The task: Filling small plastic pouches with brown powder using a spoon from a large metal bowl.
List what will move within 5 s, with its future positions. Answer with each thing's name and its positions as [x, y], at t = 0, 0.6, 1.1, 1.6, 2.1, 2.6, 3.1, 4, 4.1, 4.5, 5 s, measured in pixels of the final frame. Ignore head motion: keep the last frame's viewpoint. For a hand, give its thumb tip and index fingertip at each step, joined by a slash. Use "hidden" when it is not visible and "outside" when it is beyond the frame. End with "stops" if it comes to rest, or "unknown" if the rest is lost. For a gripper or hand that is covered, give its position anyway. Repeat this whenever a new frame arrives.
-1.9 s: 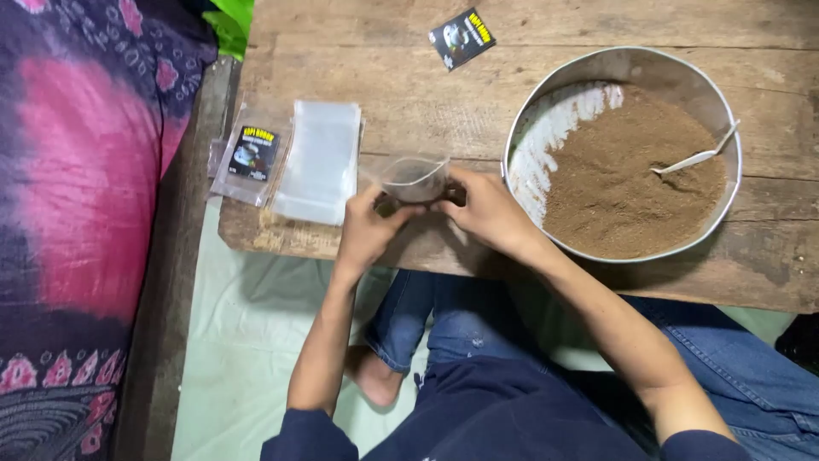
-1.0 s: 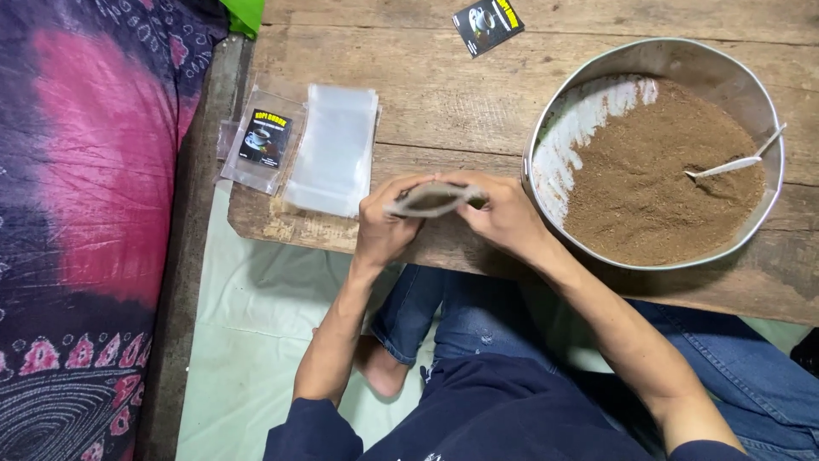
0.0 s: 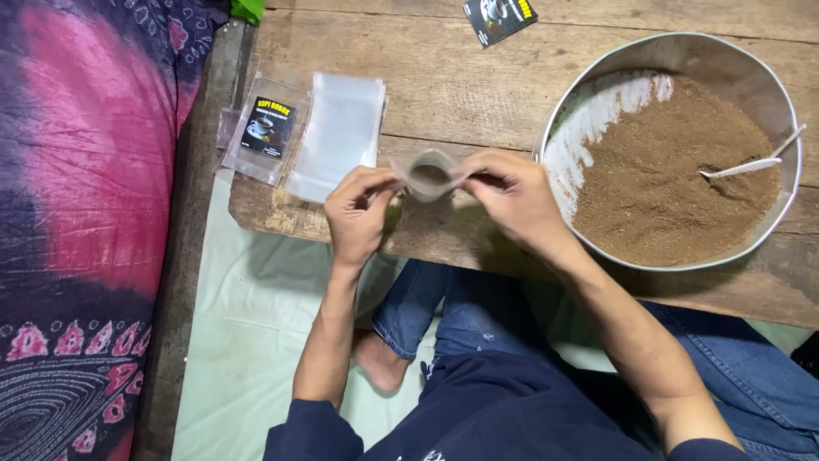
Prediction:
clear plastic pouch with black label and brown powder: [430, 175] [432, 158] [442, 156] [435, 156] [436, 141] [433, 150] [442, 161] [437, 143] [441, 137] [440, 134] [455, 156]
left hand: [402, 182]/[399, 176] [418, 178]/[414, 175] [414, 169]/[416, 170] [411, 167]/[408, 168] [407, 160]/[404, 162] [406, 157]/[406, 159] [408, 167]/[412, 167] [427, 182]/[417, 172] [433, 180]/[418, 177] [440, 183]/[423, 179] [471, 223]/[442, 131]
right hand: [455, 182]/[456, 184] [464, 162]/[460, 152] [467, 169]/[465, 160] [462, 157]/[465, 156] [465, 147]/[463, 142] [463, 145]/[462, 142] [475, 147]/[473, 148] [470, 153]/[463, 143] [464, 164]/[457, 134] [450, 193]/[468, 97] [442, 211]/[457, 119]

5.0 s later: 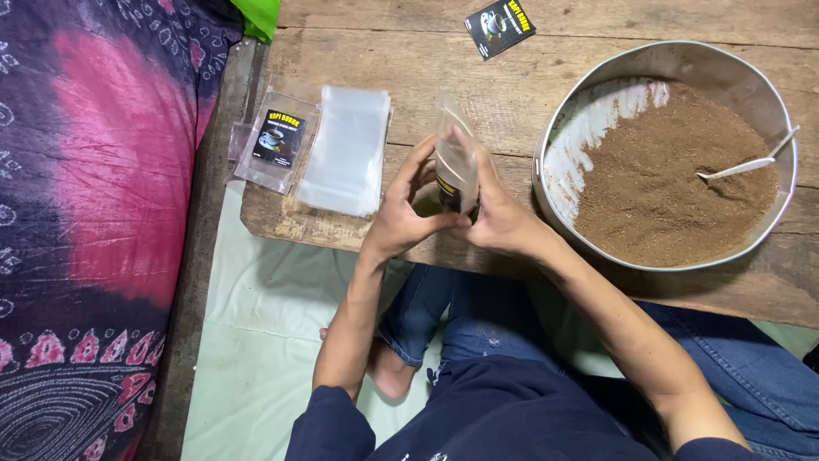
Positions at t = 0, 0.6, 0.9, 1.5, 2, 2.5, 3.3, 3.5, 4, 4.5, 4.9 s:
clear plastic pouch with black label and brown powder: [456, 164] [411, 154] [403, 147] [418, 162] [402, 158] [431, 149] [447, 162] [446, 164] [453, 168] [442, 167] [444, 171]
left hand: [472, 228]/[442, 140] [441, 182]/[401, 134] [436, 180]/[398, 136] [442, 202]/[415, 145] [431, 203]/[395, 143] [443, 194]/[408, 138] [418, 180]/[417, 172] [409, 174]/[414, 171] [421, 184]/[421, 179] [427, 178]/[427, 178] [404, 169]/[404, 171]
right hand: [444, 218]/[456, 129] [458, 181]/[470, 136] [454, 178]/[464, 161] [453, 178]/[446, 155] [458, 185]/[460, 155] [462, 167]/[463, 144] [480, 168]/[477, 158] [477, 165]/[473, 160] [474, 170]/[474, 163] [472, 167]/[466, 166] [474, 159]/[475, 160]

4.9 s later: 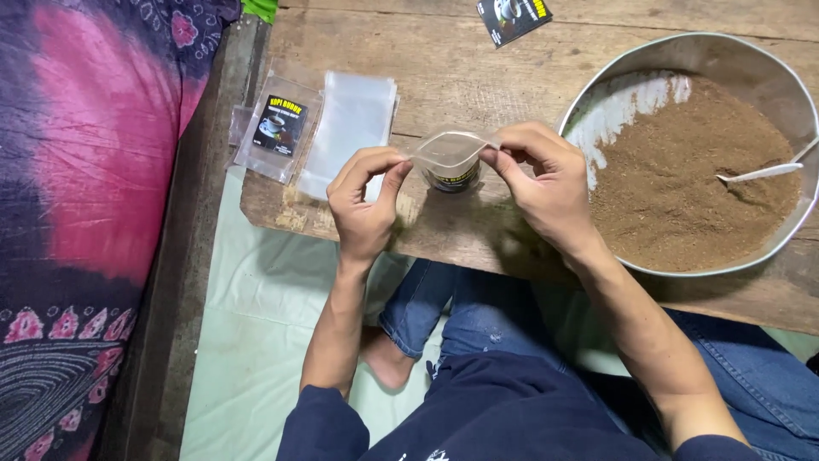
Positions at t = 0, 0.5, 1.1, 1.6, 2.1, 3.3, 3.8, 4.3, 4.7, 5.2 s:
clear plastic pouch with black label and brown powder: [450, 160] [452, 158] [451, 151] [442, 144] [448, 149] [449, 147] [461, 148] [454, 143] [452, 142] [455, 154]
left hand: [408, 158]/[408, 159] [423, 160]/[427, 158] [436, 165]/[426, 172] [420, 155]/[417, 161] [426, 163]/[423, 166] [419, 155]/[418, 163] [427, 168]/[428, 166] [425, 162]/[423, 165] [417, 163]/[419, 167] [424, 177]/[424, 175]
right hand: [482, 149]/[483, 150] [476, 149]/[471, 146] [478, 152]/[465, 161] [481, 144]/[478, 148] [479, 154]/[482, 160] [489, 154]/[488, 159] [490, 170]/[489, 161] [491, 151]/[490, 147] [483, 158]/[484, 152] [488, 160]/[486, 161]

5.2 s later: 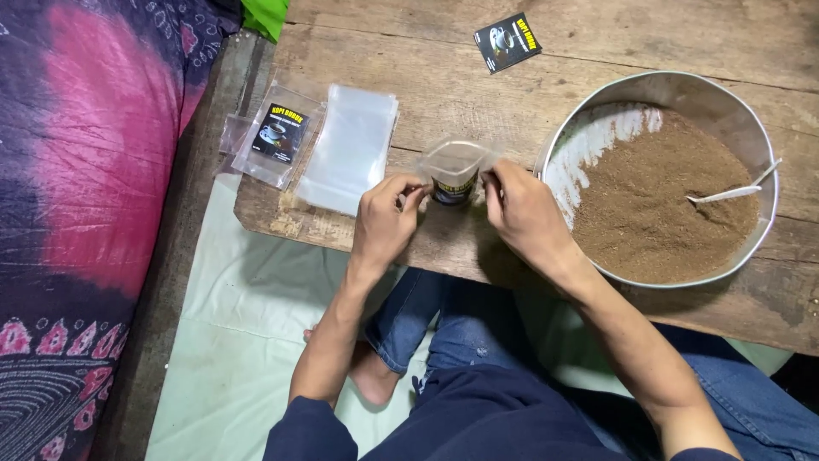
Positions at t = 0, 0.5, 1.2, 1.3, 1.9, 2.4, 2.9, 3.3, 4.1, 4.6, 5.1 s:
clear plastic pouch with black label and brown powder: [454, 172] [456, 173] [459, 173] [458, 172] [454, 171] [454, 168] [444, 166] [476, 173] [677, 110] [677, 110] [617, 142]
metal spoon: [726, 195] [726, 195] [726, 195] [726, 195] [726, 195] [726, 195] [726, 195] [726, 195] [744, 198] [729, 194] [718, 193]
left hand: [424, 192]/[424, 190] [423, 189]/[426, 194] [427, 192]/[426, 192] [427, 191]/[426, 193] [426, 187]/[425, 189] [424, 181]/[419, 188] [437, 197]/[389, 133] [501, 195]/[448, 132] [682, 168]/[686, 56] [674, 178]/[678, 58] [640, 191]/[627, 92]
right hand: [485, 179]/[483, 180] [489, 178]/[490, 186] [489, 178]/[492, 187] [486, 181]/[490, 189] [489, 178]/[494, 187] [492, 171]/[498, 185] [488, 177]/[488, 178] [517, 199]/[512, 192] [718, 195]/[723, 186] [728, 195]/[736, 184] [745, 184]/[743, 182]

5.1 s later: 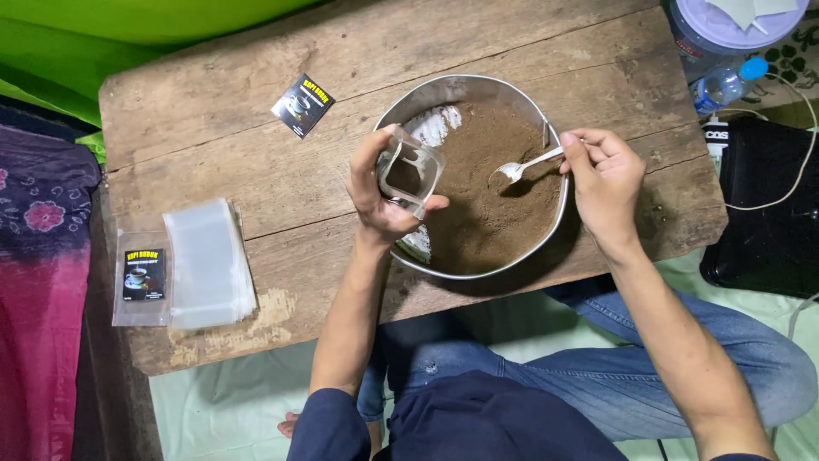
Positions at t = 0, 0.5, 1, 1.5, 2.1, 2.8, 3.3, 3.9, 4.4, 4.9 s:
clear plastic pouch with black label and brown powder: [409, 170] [431, 172] [412, 161] [391, 164] [416, 166] [416, 171] [391, 163] [404, 169] [412, 166] [428, 173]
metal spoon: [534, 161] [533, 131] [539, 137] [530, 153] [541, 125] [534, 124] [521, 153] [521, 151] [531, 126] [470, 143]
left hand: [455, 201]/[391, 126] [470, 203]/[422, 126] [442, 192]/[412, 113] [403, 186]/[395, 113] [437, 194]/[425, 128] [428, 197]/[428, 132] [400, 188]/[397, 111] [419, 195]/[414, 119] [427, 194]/[421, 125] [440, 206]/[444, 135]
right hand: [564, 135]/[564, 132] [603, 97]/[609, 94] [600, 111]/[595, 107] [557, 126]/[553, 124] [592, 93]/[597, 87] [596, 100]/[606, 89] [538, 130]/[536, 129] [548, 121]/[547, 117] [575, 92]/[578, 86] [524, 136]/[526, 132]

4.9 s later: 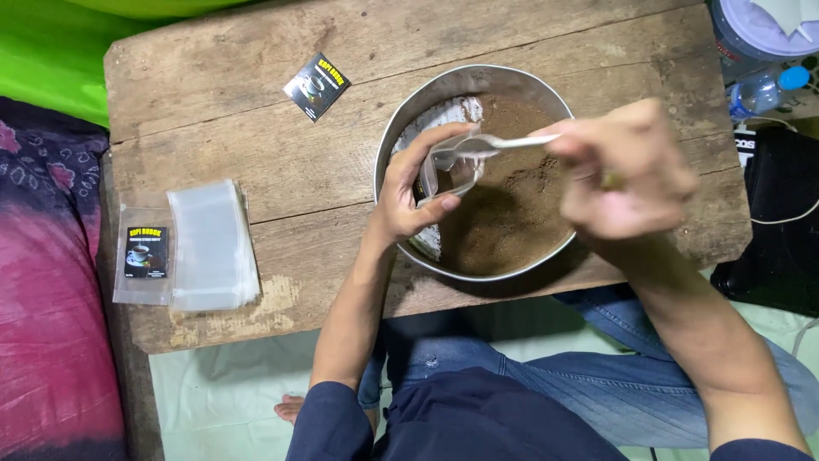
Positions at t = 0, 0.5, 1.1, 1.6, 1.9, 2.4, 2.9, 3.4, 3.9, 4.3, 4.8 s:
clear plastic pouch with black label and brown powder: [449, 169] [391, 168] [409, 164] [420, 166] [437, 166] [424, 165] [395, 163] [413, 169] [448, 183] [424, 178] [401, 166]
metal spoon: [502, 143] [545, 163] [546, 164] [567, 146] [543, 126] [559, 122] [542, 149] [571, 141] [464, 171] [572, 118] [546, 152]
left hand: [460, 205]/[468, 128] [387, 181]/[399, 107] [427, 189]/[411, 104] [437, 191]/[429, 117] [457, 199]/[444, 125] [441, 195]/[440, 120] [391, 178]/[403, 103] [417, 191]/[430, 121] [459, 217]/[473, 145] [435, 204]/[452, 137] [409, 181]/[413, 109]
right hand: [557, 135]/[561, 131] [575, 142]/[582, 132] [574, 135]/[570, 133] [609, 117]/[610, 104] [620, 89]/[624, 77] [637, 99]/[649, 85] [567, 124]/[567, 121] [609, 115]/[605, 104] [501, 178]/[485, 182] [647, 84]/[660, 70] [569, 122]/[569, 122]

